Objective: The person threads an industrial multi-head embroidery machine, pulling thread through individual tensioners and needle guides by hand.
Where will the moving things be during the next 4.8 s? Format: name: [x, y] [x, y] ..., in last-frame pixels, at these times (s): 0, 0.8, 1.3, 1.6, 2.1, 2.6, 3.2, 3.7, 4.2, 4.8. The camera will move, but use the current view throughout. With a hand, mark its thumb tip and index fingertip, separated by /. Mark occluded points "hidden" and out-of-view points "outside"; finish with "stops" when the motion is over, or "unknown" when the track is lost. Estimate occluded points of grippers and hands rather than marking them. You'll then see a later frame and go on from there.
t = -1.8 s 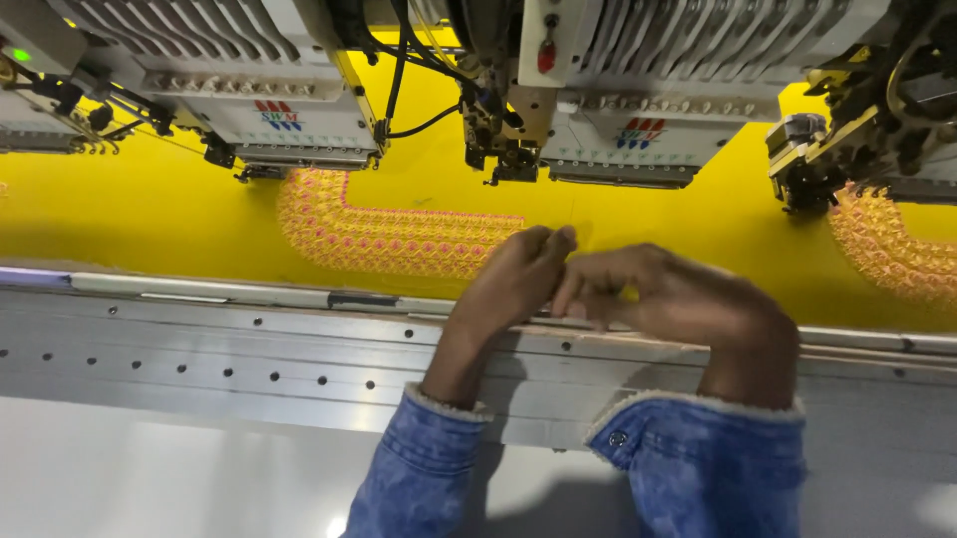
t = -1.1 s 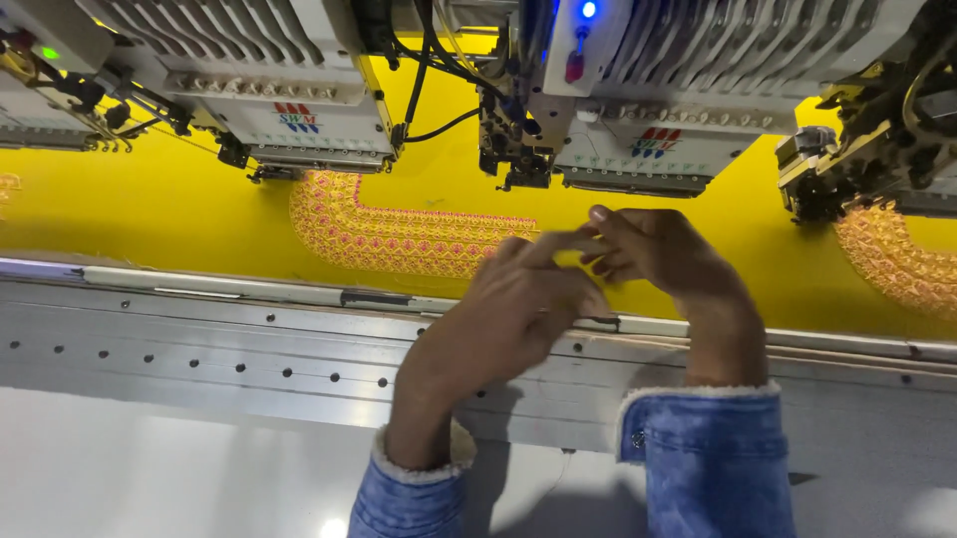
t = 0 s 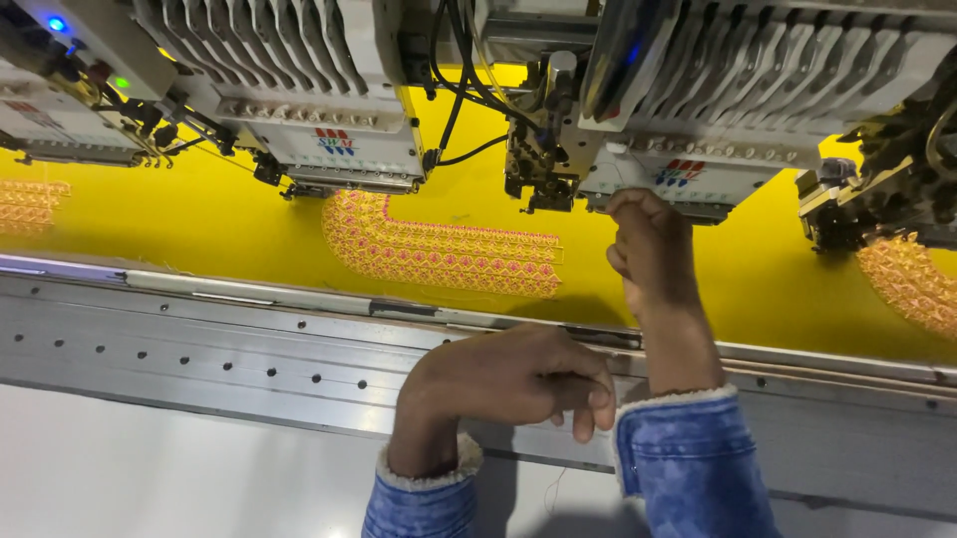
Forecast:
pink embroidery thread: [613, 299] [613, 267] [609, 266] [605, 272] [604, 266] [596, 279] [605, 269] [617, 251] [614, 245] [605, 246]
left hand: [597, 393]/[609, 425] [577, 323]/[593, 362] [558, 348]/[587, 365] [565, 350]/[591, 369] [582, 332]/[586, 361] [574, 328]/[580, 357] [565, 326]/[588, 363] [569, 292]/[588, 316] [577, 265]/[594, 273] [570, 268]/[589, 287]
right hand: [613, 213]/[598, 207] [650, 174]/[644, 168] [632, 195]/[655, 181] [633, 153]/[670, 183] [621, 196]/[645, 210] [610, 233]/[614, 235] [631, 203]/[628, 204] [661, 201]/[658, 197] [666, 192]/[667, 189] [637, 187]/[628, 184]

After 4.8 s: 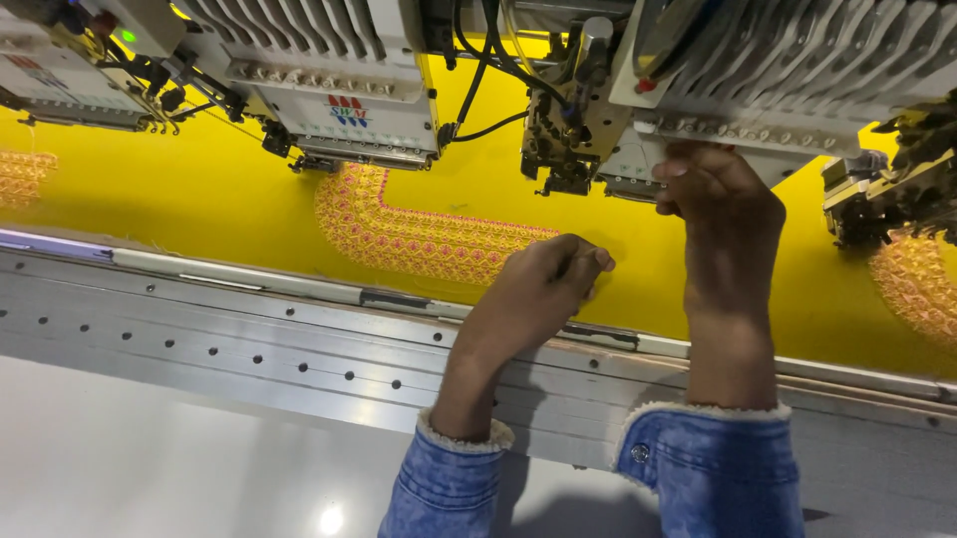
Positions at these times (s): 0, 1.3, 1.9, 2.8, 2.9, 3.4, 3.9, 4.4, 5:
pink embroidery thread: [628, 232] [615, 244] [618, 256] [645, 267] [645, 277] [664, 272] [623, 292] [640, 271] [611, 297]
left hand: [591, 253]/[608, 274] [580, 250]/[594, 271] [582, 252]/[588, 272] [648, 286]/[661, 299] [659, 309]/[671, 331] [623, 346]/[655, 362] [605, 264]/[635, 260] [624, 303]/[676, 323] [613, 257]/[633, 262]
right hand: [666, 171]/[656, 168] [648, 213]/[653, 212] [675, 254]/[666, 243] [669, 257]/[639, 234] [653, 249]/[632, 224] [676, 247]/[666, 249] [605, 390]/[592, 404] [653, 264]/[632, 224] [590, 413]/[581, 432]

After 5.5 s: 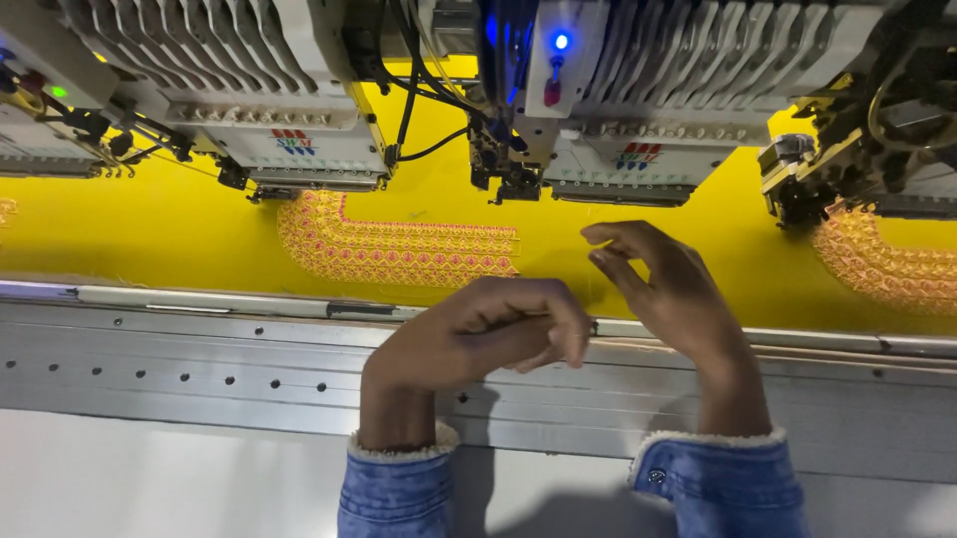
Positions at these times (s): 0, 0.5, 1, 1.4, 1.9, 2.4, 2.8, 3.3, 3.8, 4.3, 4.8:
pink embroidery thread: [586, 272] [562, 272] [581, 267] [574, 296] [557, 302] [599, 293] [570, 310] [526, 368] [533, 343] [531, 390] [520, 418]
left hand: [564, 328]/[575, 360] [535, 248]/[561, 257] [555, 295]/[588, 301] [494, 282]/[495, 299] [545, 263]/[571, 258] [578, 360]/[617, 382] [576, 250]/[603, 279] [540, 332]/[590, 338] [571, 254]/[580, 284] [583, 328]/[613, 354] [580, 373]/[603, 404]
right hand: [594, 255]/[587, 236] [604, 290]/[589, 287] [598, 264]/[605, 221] [594, 290]/[584, 289] [556, 425]/[550, 435] [598, 245]/[584, 234] [583, 418]/[568, 414] [595, 265]/[579, 223] [586, 400]/[524, 420] [628, 257]/[605, 233] [602, 195]/[593, 201]

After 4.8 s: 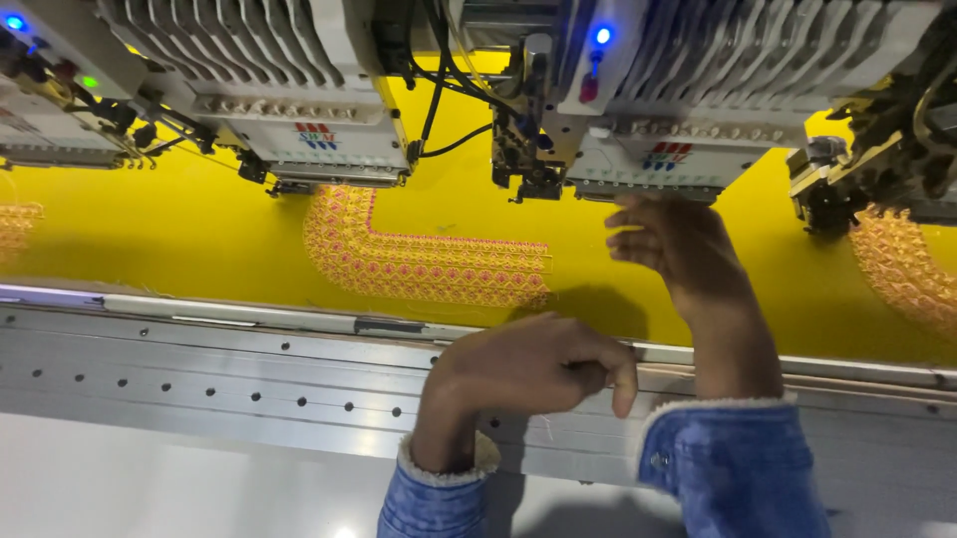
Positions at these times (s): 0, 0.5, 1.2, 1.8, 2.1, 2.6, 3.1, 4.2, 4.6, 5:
pink embroidery thread: [544, 418] [541, 404] [537, 383] [535, 388] [534, 386] [538, 385] [538, 386] [555, 308] [596, 288] [467, 341]
left hand: [606, 375]/[629, 407] [590, 352]/[613, 381] [595, 339]/[617, 372] [593, 340]/[616, 377] [594, 340]/[615, 378] [592, 339]/[616, 377] [590, 339]/[615, 375] [542, 264]/[569, 259] [582, 292]/[589, 317] [409, 282]/[443, 295]
right hand: [627, 195]/[617, 200] [615, 197]/[605, 198] [644, 190]/[641, 180] [654, 142]/[653, 152] [630, 190]/[635, 193] [658, 140]/[657, 146] [640, 201]/[645, 213] [581, 328]/[558, 341] [616, 286]/[594, 296] [494, 360]/[470, 355]

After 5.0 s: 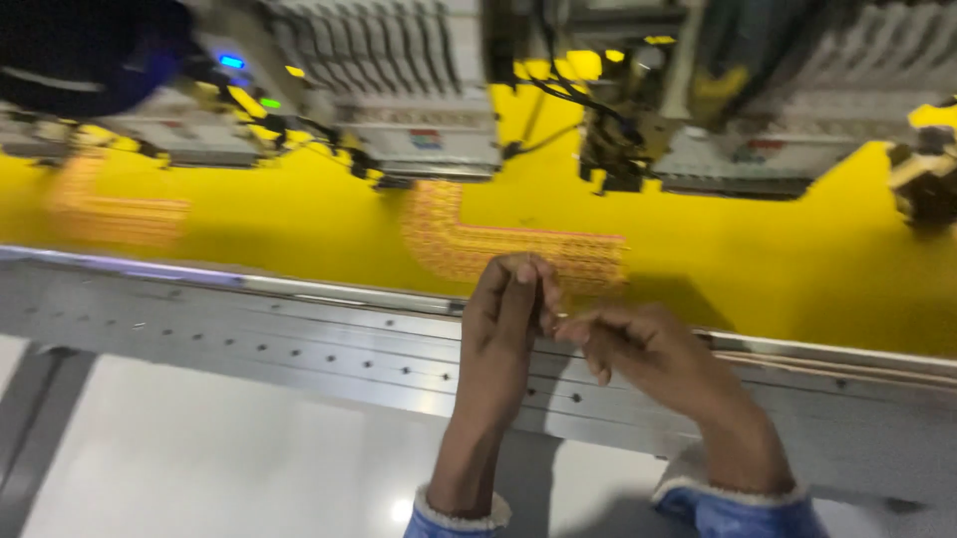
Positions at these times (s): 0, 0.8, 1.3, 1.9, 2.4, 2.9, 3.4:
pink embroidery thread: [556, 315] [321, 429] [715, 357] [746, 462] stops
thin embroidery thread: hidden hidden hidden hidden [667, 174] [672, 200] [694, 186]
left hand: [519, 260]/[546, 272] [244, 470]/[289, 480] [761, 411]/[740, 392] outside/[741, 522] [653, 197]/[663, 193] [670, 180]/[680, 180] [696, 154]/[698, 138]
right hand: [580, 333]/[558, 329] [336, 439]/[329, 453] [787, 344]/[758, 357] [865, 326]/[822, 296] [679, 168]/[681, 160] [671, 226]/[669, 220] [700, 229]/[684, 216]

